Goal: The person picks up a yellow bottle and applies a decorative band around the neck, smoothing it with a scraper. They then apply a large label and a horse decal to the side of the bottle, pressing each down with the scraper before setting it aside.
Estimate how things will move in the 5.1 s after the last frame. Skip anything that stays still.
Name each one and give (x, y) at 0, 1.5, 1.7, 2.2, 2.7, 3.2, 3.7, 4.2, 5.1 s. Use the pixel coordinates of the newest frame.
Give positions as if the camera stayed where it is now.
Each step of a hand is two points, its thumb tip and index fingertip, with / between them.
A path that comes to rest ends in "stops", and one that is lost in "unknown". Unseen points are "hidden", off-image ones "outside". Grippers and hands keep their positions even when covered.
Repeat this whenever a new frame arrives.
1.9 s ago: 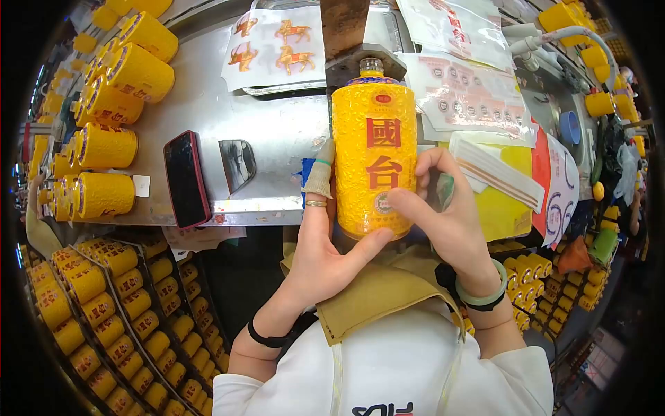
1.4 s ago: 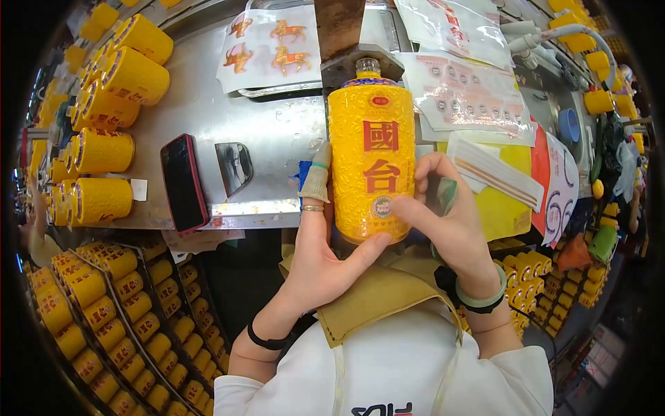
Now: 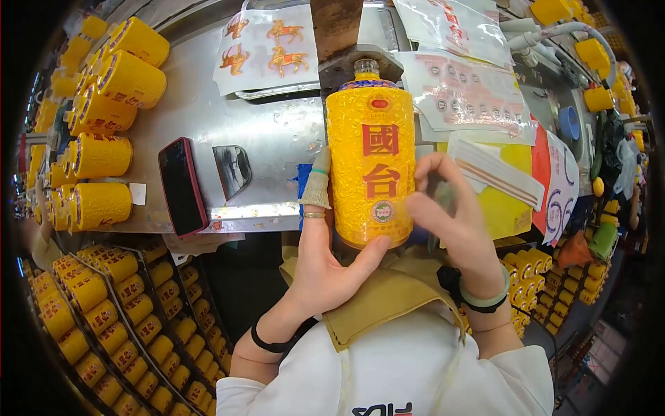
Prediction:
green-edged black scraper: (443, 196) (425, 239) (437, 224) (446, 237) (434, 249) (412, 266) (420, 262) (428, 251) (403, 260)
left hand: (385, 238)/(331, 156) (396, 231)/(335, 157) (391, 239)/(329, 157) (390, 242)/(334, 156) (381, 233)/(335, 152) (368, 230)/(329, 155) (352, 257)/(333, 159) (377, 234)/(358, 181) (374, 229)/(328, 168)
right hand: (401, 203)/(417, 175) (431, 224)/(433, 204) (440, 217)/(443, 198) (452, 223)/(451, 206) (440, 232)/(438, 217) (413, 250)/(412, 237) (424, 247)/(425, 232) (434, 231)/(434, 221) (421, 288)/(409, 278)

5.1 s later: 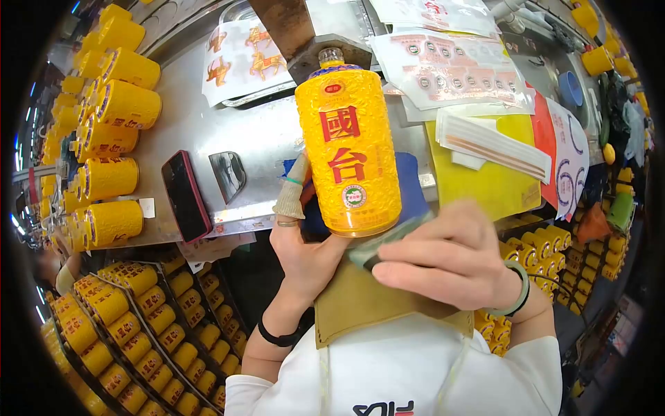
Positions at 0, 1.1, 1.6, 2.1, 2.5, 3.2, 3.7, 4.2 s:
green-edged black scraper: (382, 244) (373, 258) (382, 213) (353, 205) (355, 122) (377, 255) (372, 271) (428, 220)
right hand: (407, 273)/(388, 263) (399, 270)/(380, 254) (391, 262)/(376, 249) (376, 218)/(354, 212) (372, 177)/(361, 165) (395, 270)/(381, 276) (388, 285)/(377, 292) (431, 213)/(431, 198)

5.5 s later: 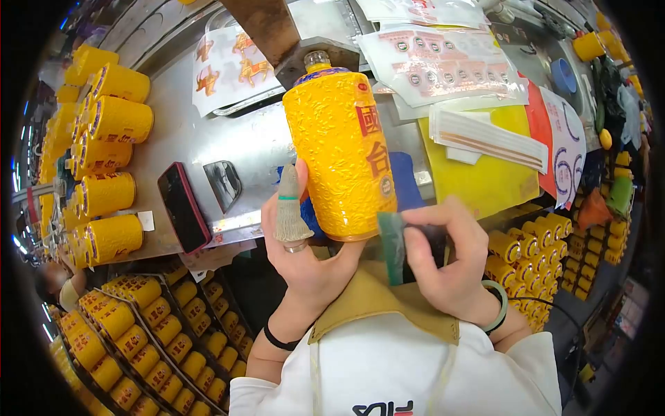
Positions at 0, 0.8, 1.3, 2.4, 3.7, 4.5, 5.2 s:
green-edged black scraper: (405, 248) (439, 216) (441, 203) (379, 252) (386, 259) (474, 158) (262, 59)
left hand: (367, 220)/(298, 166) (350, 232)/(338, 216) (367, 219)/(366, 194) (352, 224)/(291, 177) (342, 215)/(306, 178) (382, 228)/(302, 159) (367, 219)/(306, 156)
right hand: (409, 232)/(409, 217) (448, 199)/(446, 183) (451, 190)/(445, 167) (397, 275)/(383, 285) (400, 275)/(382, 287) (431, 150)/(434, 134) (260, 71)/(265, 55)

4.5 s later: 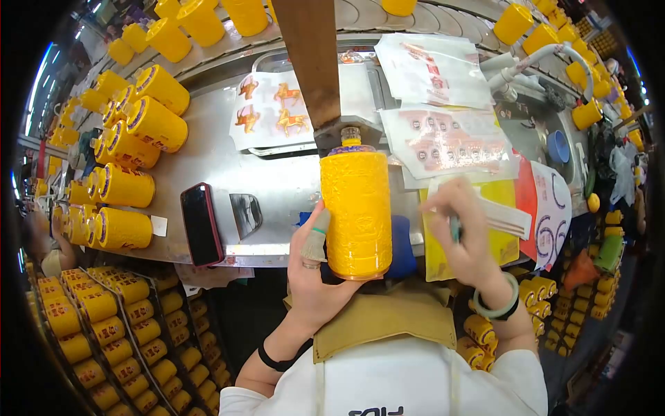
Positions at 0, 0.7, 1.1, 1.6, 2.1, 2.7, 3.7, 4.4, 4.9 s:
green-edged black scraper: (455, 226) (299, 112) (327, 127) (406, 176) (417, 188) (412, 194) stops
horse decal: (292, 122) (293, 124) (306, 141) (345, 191) (362, 203) stops
left hand: (379, 272)/(328, 210) (369, 264)/(333, 209) (375, 268)/(324, 199) (329, 235)/(313, 181) (341, 202)/(322, 162) unknown
right hand: (425, 217)/(429, 206) (296, 123)/(301, 108) (331, 100)/(334, 91) (377, 179)/(381, 173) (381, 198)/(388, 189) (375, 199)/(389, 190) (378, 203)/(388, 188) (378, 200)/(390, 188) (377, 196)/(389, 188)

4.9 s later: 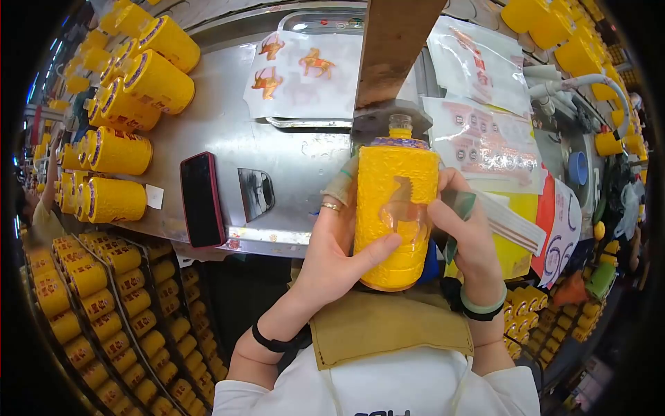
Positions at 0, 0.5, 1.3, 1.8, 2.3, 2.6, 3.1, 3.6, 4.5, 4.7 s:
green-edged black scraper: (460, 207) (460, 206) (460, 204) (461, 206) (460, 204) (450, 208) (404, 200) (478, 175) (440, 229) (459, 213)
horse decal: (403, 211) (404, 210) (403, 212) (403, 211) (402, 211) (404, 211) (396, 217) (403, 210) (392, 212) (386, 210)
right hand: (425, 204)/(436, 193) (424, 205)/(436, 193) (425, 204)/(439, 195) (424, 203)/(440, 194) (422, 204)/(434, 194) (442, 191)/(446, 173) (418, 198)/(399, 157) (487, 164)/(482, 141) (458, 207)/(458, 191) (469, 195)/(467, 182)

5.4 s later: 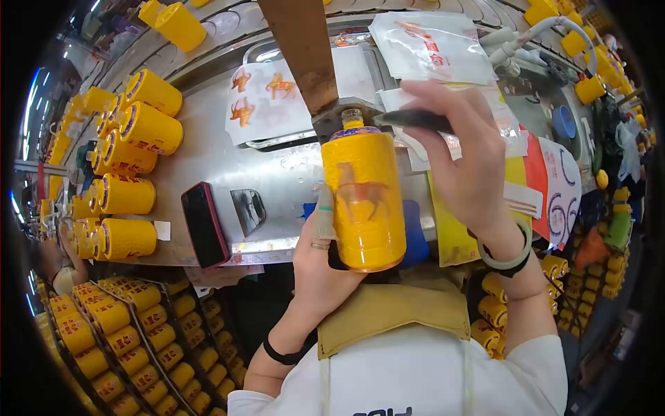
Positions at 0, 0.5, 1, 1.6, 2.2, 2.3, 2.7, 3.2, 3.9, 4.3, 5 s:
green-edged black scraper: (414, 121) (362, 156) (387, 243) (393, 194) (437, 206) (436, 199) (391, 175) (424, 189) (399, 189) (415, 192) (479, 187)
left hand: (381, 255)/(324, 186) (384, 256)/(322, 191) (374, 259)/(347, 193) (376, 248)/(345, 184) (372, 246)/(387, 203) (371, 245)/(389, 208) (377, 244)/(345, 191) (380, 243)/(344, 192) (376, 239)/(340, 191) (380, 247)/(345, 191) (374, 249)/(386, 209)
right hand: (417, 141)/(406, 103) (377, 207)/(374, 197) (400, 259)/(389, 263) (411, 230)/(400, 228) (444, 198)/(451, 172) (443, 190)/(448, 165) (393, 169)/(407, 145) (422, 181)/(437, 160) (412, 230)/(398, 219) (420, 190)/(420, 168) (450, 187)/(456, 177)

